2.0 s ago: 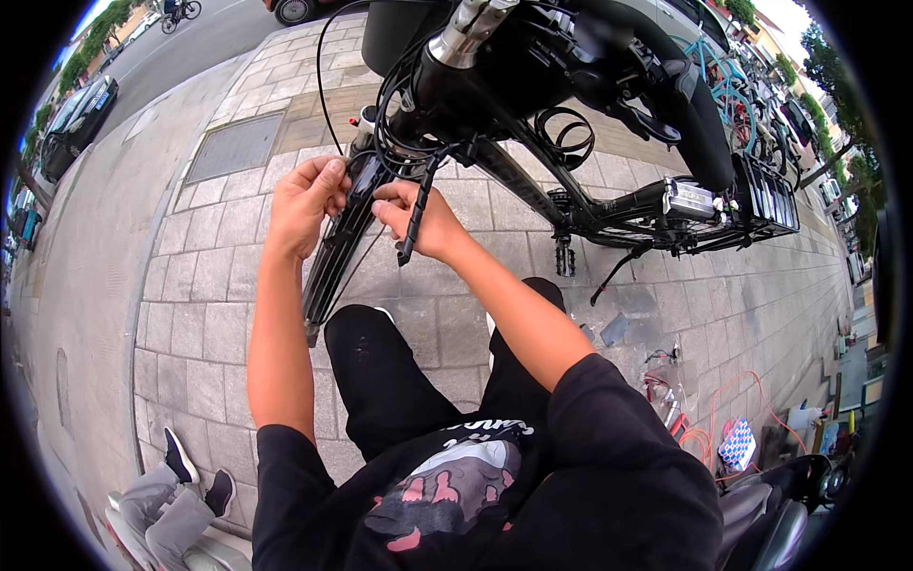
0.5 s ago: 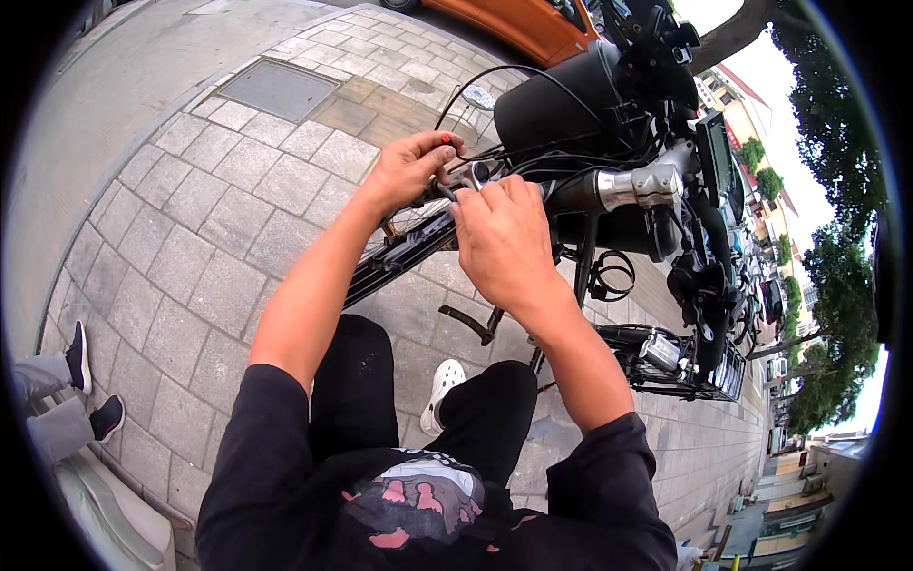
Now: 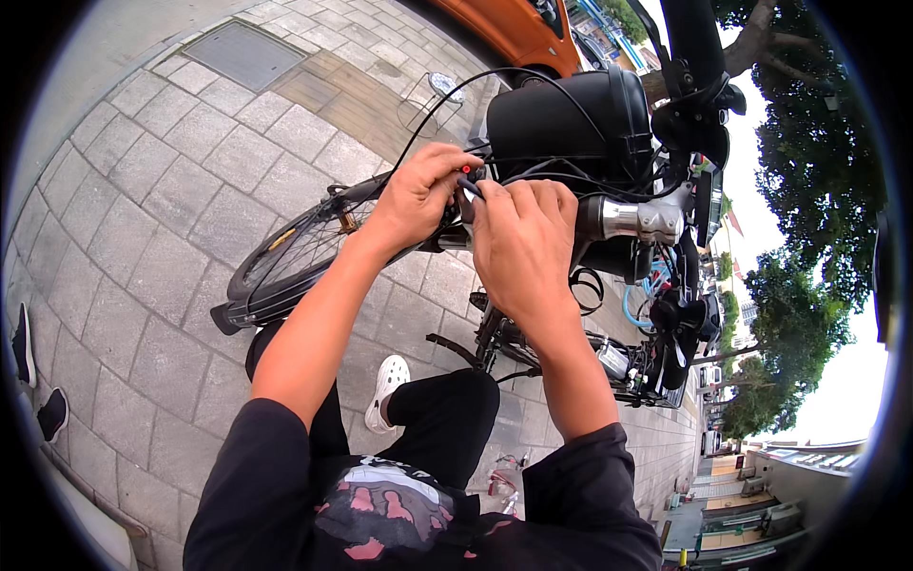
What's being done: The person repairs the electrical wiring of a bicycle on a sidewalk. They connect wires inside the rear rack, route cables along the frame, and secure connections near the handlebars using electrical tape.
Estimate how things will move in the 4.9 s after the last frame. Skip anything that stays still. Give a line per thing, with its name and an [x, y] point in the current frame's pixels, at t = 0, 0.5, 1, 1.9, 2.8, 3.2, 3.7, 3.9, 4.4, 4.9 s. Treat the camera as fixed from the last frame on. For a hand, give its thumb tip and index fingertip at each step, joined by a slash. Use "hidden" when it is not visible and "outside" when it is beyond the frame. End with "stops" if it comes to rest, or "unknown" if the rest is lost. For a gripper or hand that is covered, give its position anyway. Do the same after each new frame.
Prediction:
black cable with red-tipped plug: [471, 187] [485, 177] [507, 206] [476, 182] stops
right hand: [482, 205]/[491, 192] [494, 192]/[502, 176] [514, 221]/[504, 202] [486, 196]/[490, 183] [485, 189]/[499, 191] [486, 188]/[498, 184] [485, 187]/[501, 186] stops

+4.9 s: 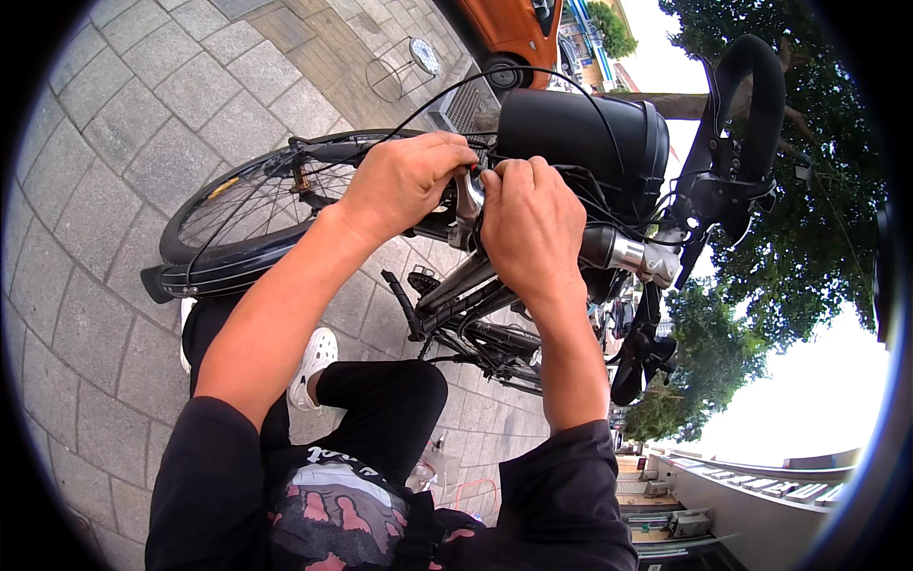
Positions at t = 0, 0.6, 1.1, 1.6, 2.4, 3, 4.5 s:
left hand: [458, 166]/[469, 153] [457, 166]/[469, 154] [451, 164]/[467, 151] [450, 162]/[465, 151] [446, 161]/[456, 147] [430, 162]/[458, 152] [442, 194]/[454, 167]
right hand: [490, 179]/[508, 190] [491, 181]/[504, 186] [488, 180]/[497, 180] [487, 182]/[490, 176] [481, 176]/[495, 180] [483, 184]/[486, 181] [470, 270]/[480, 252]

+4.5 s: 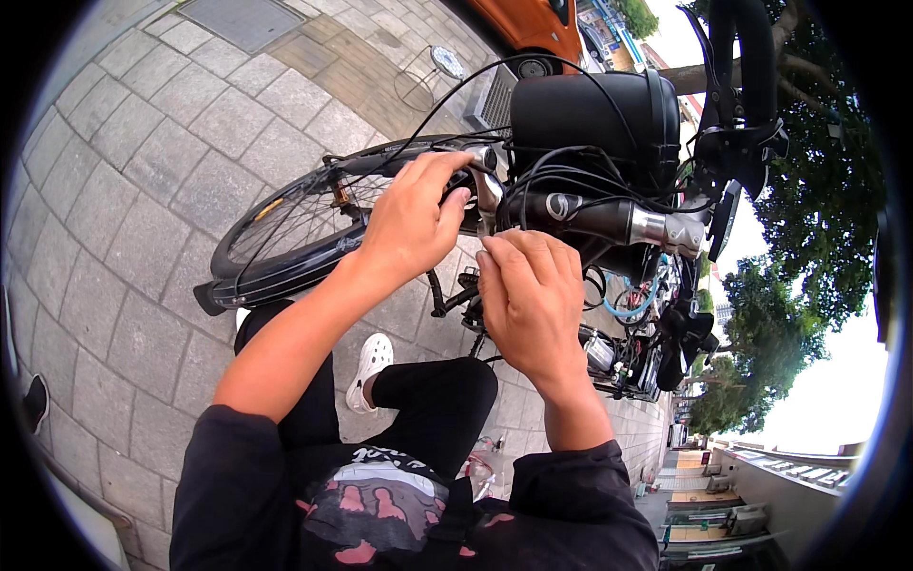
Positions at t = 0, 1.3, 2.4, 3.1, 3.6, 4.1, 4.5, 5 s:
black cable with exposed green and white wires: [492, 236] [516, 245] [498, 247] [494, 238] [509, 245] [516, 248] stops
left hand: [459, 188]/[466, 162] [514, 245]/[503, 252] [498, 256]/[490, 261] [496, 251]/[489, 259] [507, 250]/[498, 262] [516, 245]/[512, 249] stops
right hand: [490, 257]/[496, 239] [532, 292]/[529, 277] [501, 269]/[492, 253] [514, 254]/[499, 247] [523, 255]/[508, 250] [521, 262]/[507, 256] stops

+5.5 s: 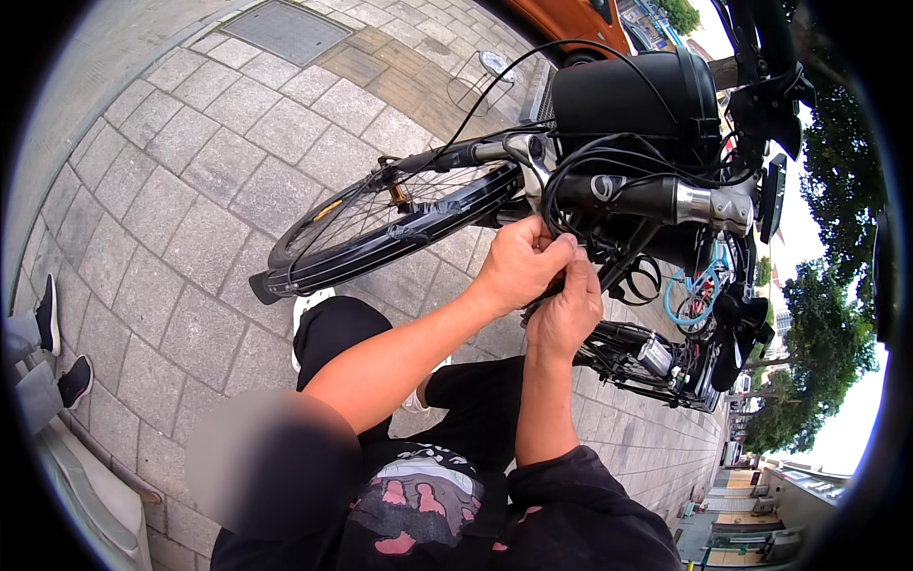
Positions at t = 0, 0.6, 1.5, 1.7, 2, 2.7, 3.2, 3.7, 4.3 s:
black cable with exposed green and white wires: [575, 240] [576, 241] [556, 238] [568, 244] [573, 245] [576, 244] stops
left hand: [572, 241]/[566, 247] [573, 243]/[569, 243] [555, 232]/[554, 232] [568, 240]/[566, 236] [570, 242]/[569, 237] stops
right hand: [582, 253]/[565, 244] [582, 256]/[566, 250] [783, 268]/[792, 243] [771, 156]/[786, 145] [761, 146]/[774, 147] [760, 143]/[766, 145] [766, 147]/[773, 146] [770, 144]/[780, 133] [759, 142]/[764, 150]

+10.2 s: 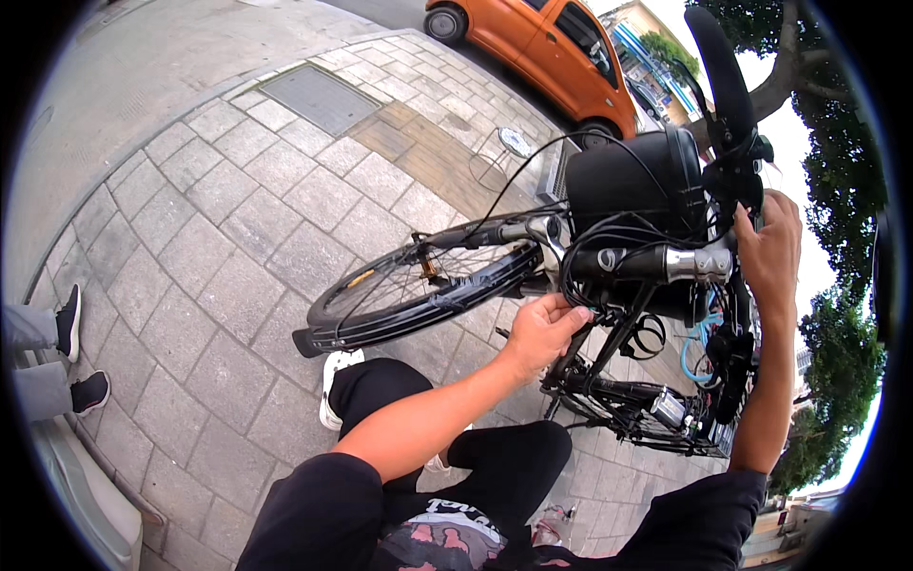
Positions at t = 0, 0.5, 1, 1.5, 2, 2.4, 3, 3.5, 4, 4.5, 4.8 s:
black cable with exposed green and white wires: [589, 313] [584, 309] [583, 310] [584, 307] [588, 309] [582, 309] [568, 297] [560, 292] [555, 288] [560, 302] [560, 305]
black spiral cable wrap: hidden hidden hidden hidden hidden hidden [571, 351] [571, 351] [571, 351] [574, 381] [556, 372]
left hand: [585, 310]/[585, 307] [581, 308]/[582, 306] [581, 307]/[581, 305] [583, 307]/[584, 303] [584, 308]/[585, 303] [581, 309]/[580, 301] [564, 298]/[563, 301] [555, 287]/[554, 295] [552, 280]/[555, 291] [553, 301]/[554, 307] [557, 305]/[553, 303]
right hand: [743, 206]/[754, 198] [740, 209]/[752, 198] [736, 209]/[745, 200] [740, 202]/[753, 194] [741, 202]/[754, 192] [760, 214]/[773, 196] [562, 422]/[563, 416] [510, 415]/[507, 402] [556, 313]/[548, 300] [573, 317]/[564, 315] [567, 322]/[561, 319]

